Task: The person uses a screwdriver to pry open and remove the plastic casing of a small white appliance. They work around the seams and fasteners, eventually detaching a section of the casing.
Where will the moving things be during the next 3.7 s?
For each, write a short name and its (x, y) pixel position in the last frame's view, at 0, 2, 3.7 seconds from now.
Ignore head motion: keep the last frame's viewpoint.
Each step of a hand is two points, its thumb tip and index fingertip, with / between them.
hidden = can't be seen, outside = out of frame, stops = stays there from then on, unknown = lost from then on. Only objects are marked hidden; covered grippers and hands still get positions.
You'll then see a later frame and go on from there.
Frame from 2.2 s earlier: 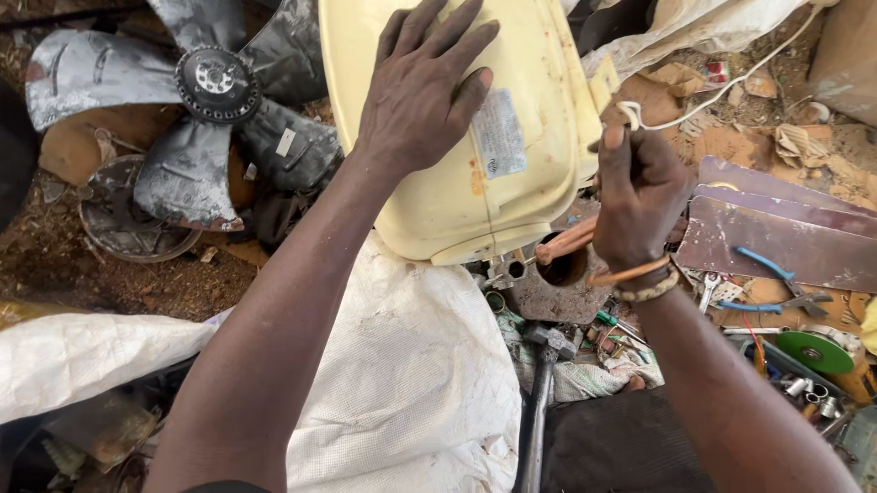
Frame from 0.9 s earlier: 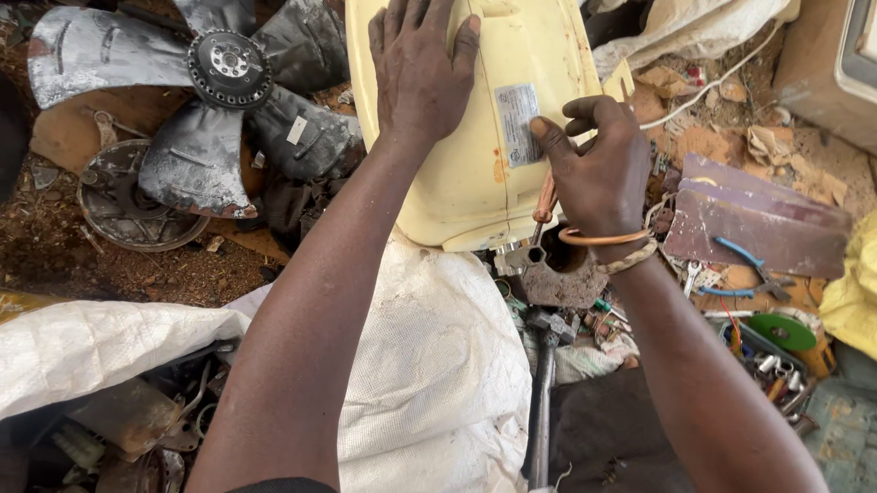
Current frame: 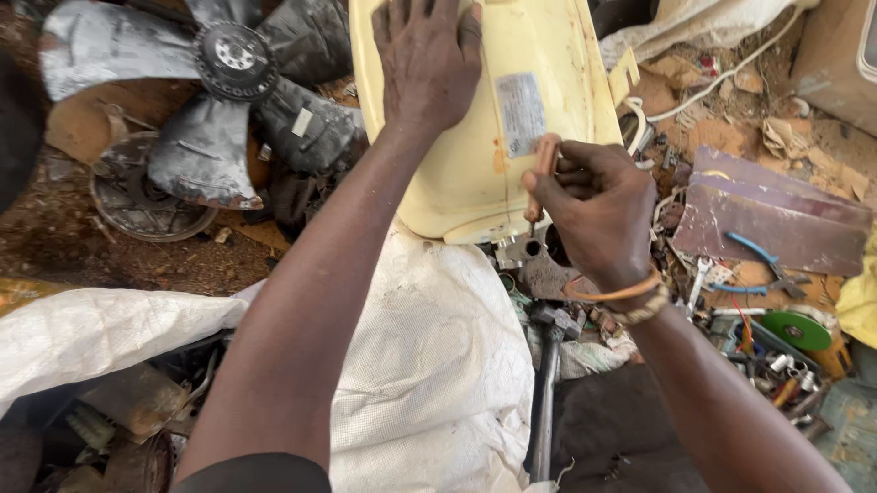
orange-handled screwdriver: (540, 185) (516, 304) (483, 298)
right hand: (527, 176)/(545, 151) (498, 309)/(495, 319) (475, 309)/(458, 316)

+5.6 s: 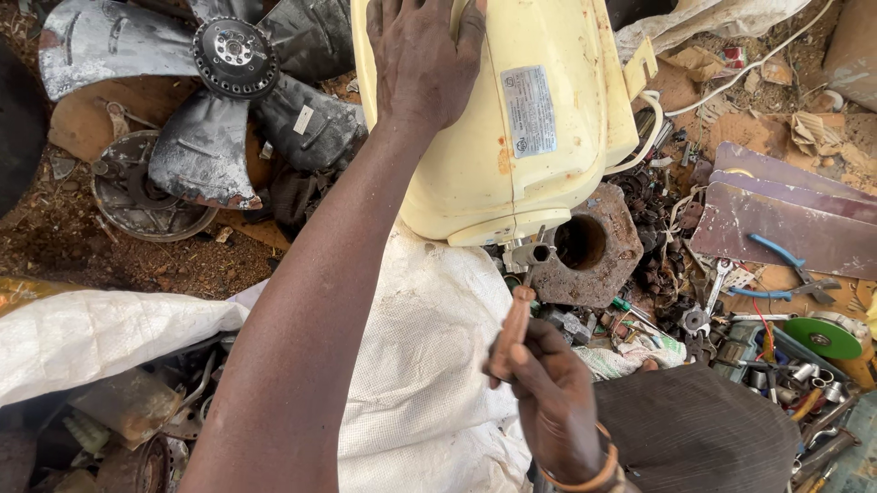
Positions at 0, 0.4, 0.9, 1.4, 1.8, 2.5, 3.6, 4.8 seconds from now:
cream plastic water heater: (491, 89) (488, 79) (464, 64) (464, 68) (468, 71) (467, 71) (466, 70) (481, 74)
orange-handled screwdriver: (514, 326) (586, 204) (510, 255) (452, 293) (582, 259) hidden hidden (659, 312)
tubular metal socket wrench: (539, 252) (538, 252) (511, 247) (494, 242) (506, 244) (502, 243) (491, 246) (525, 263)
left hand: (475, 9)/outside (474, 12)/outside (460, 9)/outside (457, 10)/outside (459, 10)/outside (451, 8)/outside (444, 10)/outside (520, 250)/(532, 224)
right hand: (521, 347)/(512, 326) (605, 172)/(611, 160) (490, 160)/(504, 133) (401, 370)/(390, 343) (606, 266)/(623, 234) (501, 155)/(523, 108) (468, 163)/(475, 112) (691, 336)/(690, 323)

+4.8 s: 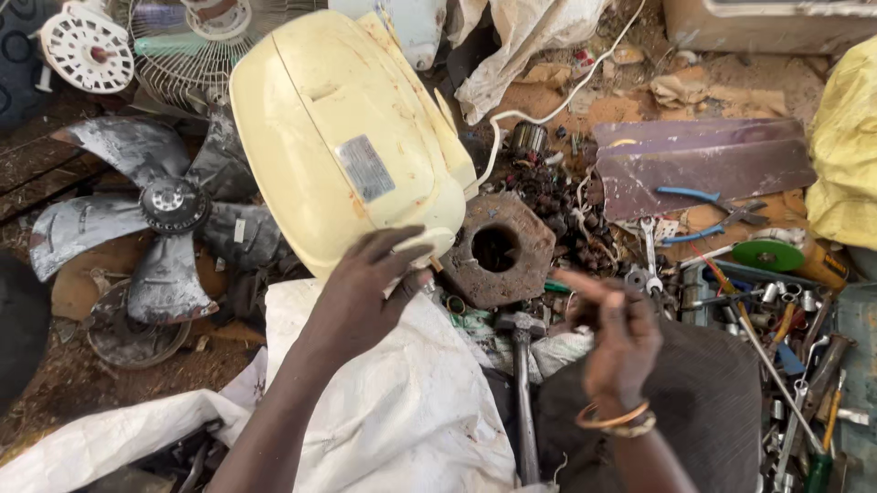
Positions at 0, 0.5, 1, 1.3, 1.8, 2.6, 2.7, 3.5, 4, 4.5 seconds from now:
orange-handled screwdriver: (578, 285) (692, 276) (692, 286) stops
tubular metal socket wrench: (425, 282) (430, 286) (406, 316) (401, 300) (438, 315) (526, 351) (522, 360) (583, 411) (572, 419) (576, 431)
small brass fitting: hidden hidden hidden hidden hidden (482, 340) (479, 353) (497, 383) (527, 396) (527, 408)
left hand: (416, 272)/(421, 249) (414, 270)/(410, 249) (384, 274)/(386, 268) (392, 321)/(388, 320) (390, 321)/(387, 309) (454, 307)/(475, 321) (462, 308)/(491, 333) (486, 331)/(529, 351) (530, 411)/(526, 380) (511, 407)/(510, 392)
right hand: (612, 296)/(606, 285) (678, 276)/(711, 263) (489, 333)/(488, 322) (453, 333)/(453, 321) (416, 316)/(401, 292) (524, 372)/(531, 342) (526, 380)/(536, 347) (542, 396)/(548, 371) (529, 408)/(529, 394) (539, 418)/(529, 409)

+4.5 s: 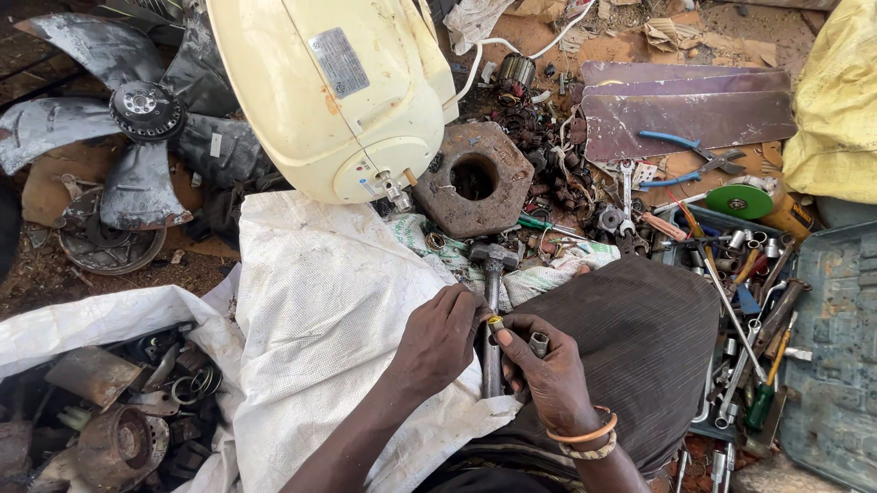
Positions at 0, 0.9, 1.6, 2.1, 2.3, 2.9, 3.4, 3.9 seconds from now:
tubular metal socket wrench: (539, 344) (548, 355) (560, 367) (671, 442) (677, 440) (698, 433) (798, 406) (746, 401)
small brass fitting: (493, 323) (506, 325) (518, 345) (652, 411) outside hidden hidden hidden
left hand: (478, 320)/(478, 305) (506, 325)/(507, 312) (236, 194)/(244, 208) unknown
right hand: (505, 333)/(497, 329) (518, 343)/(510, 337) (531, 354)/(520, 346) (656, 431)/(660, 414) outside (692, 452)/(694, 429) (767, 384)/(799, 384) (613, 340)/(614, 326)

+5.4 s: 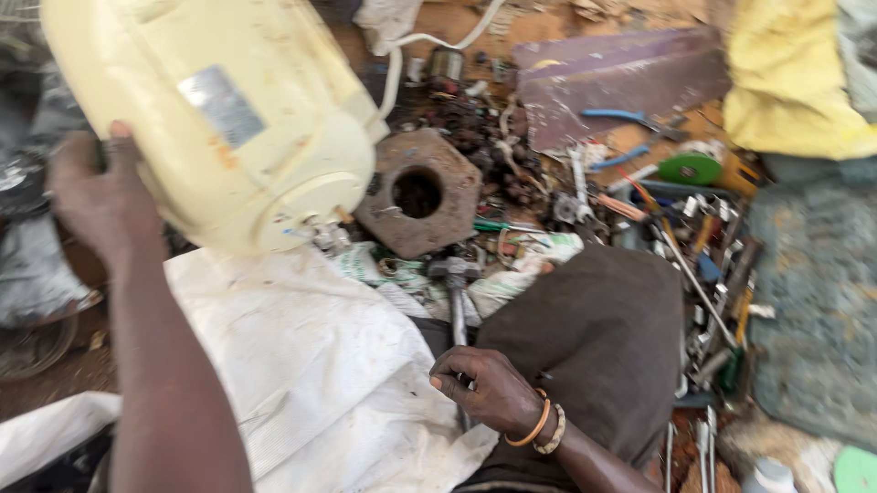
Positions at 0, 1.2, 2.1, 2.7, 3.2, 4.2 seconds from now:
cream plastic water heater: (219, 110) (249, 68) (221, 81) (238, 85) (238, 89) (218, 97)
green-handled screwdriver: (502, 227) (491, 220) (411, 265) (415, 269) (414, 268) (415, 256)
left hand: (123, 117)/(92, 126) (238, 110)/(180, 84) (249, 102)/(185, 68) (246, 101)/(180, 70) (245, 104)/(179, 72) (264, 110)/(199, 69)
right hand: (434, 380)/(438, 375) (496, 233)/(491, 207) (426, 291)/(424, 277) (426, 292)/(423, 278) (426, 291)/(422, 278) (420, 274)/(428, 252)

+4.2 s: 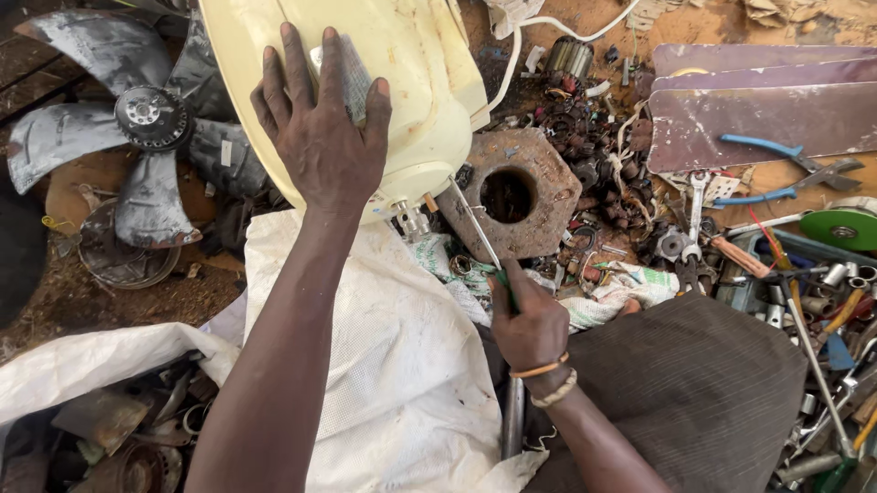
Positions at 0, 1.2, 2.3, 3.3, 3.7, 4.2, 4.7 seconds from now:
cream plastic water heater: (343, 75) (338, 51) (341, 49) (343, 54) (340, 50) (341, 58) (341, 58)
green-handled screwdriver: (495, 264) (490, 257) (492, 270) (510, 256) (508, 262) (503, 269) (530, 264)
left hand: (379, 86)/(327, 34) (383, 81)/(328, 28) (383, 79)/(330, 31) (382, 82)/(329, 32) (381, 81)/(329, 34) (482, 208)/(474, 201) (464, 181)/(460, 179)
right hand: (494, 279)/(506, 258) (492, 273)/(488, 269) (508, 268)/(492, 273) (508, 275)/(514, 256) (502, 272)/(500, 266) (494, 287)/(505, 264) (518, 281)/(530, 263)

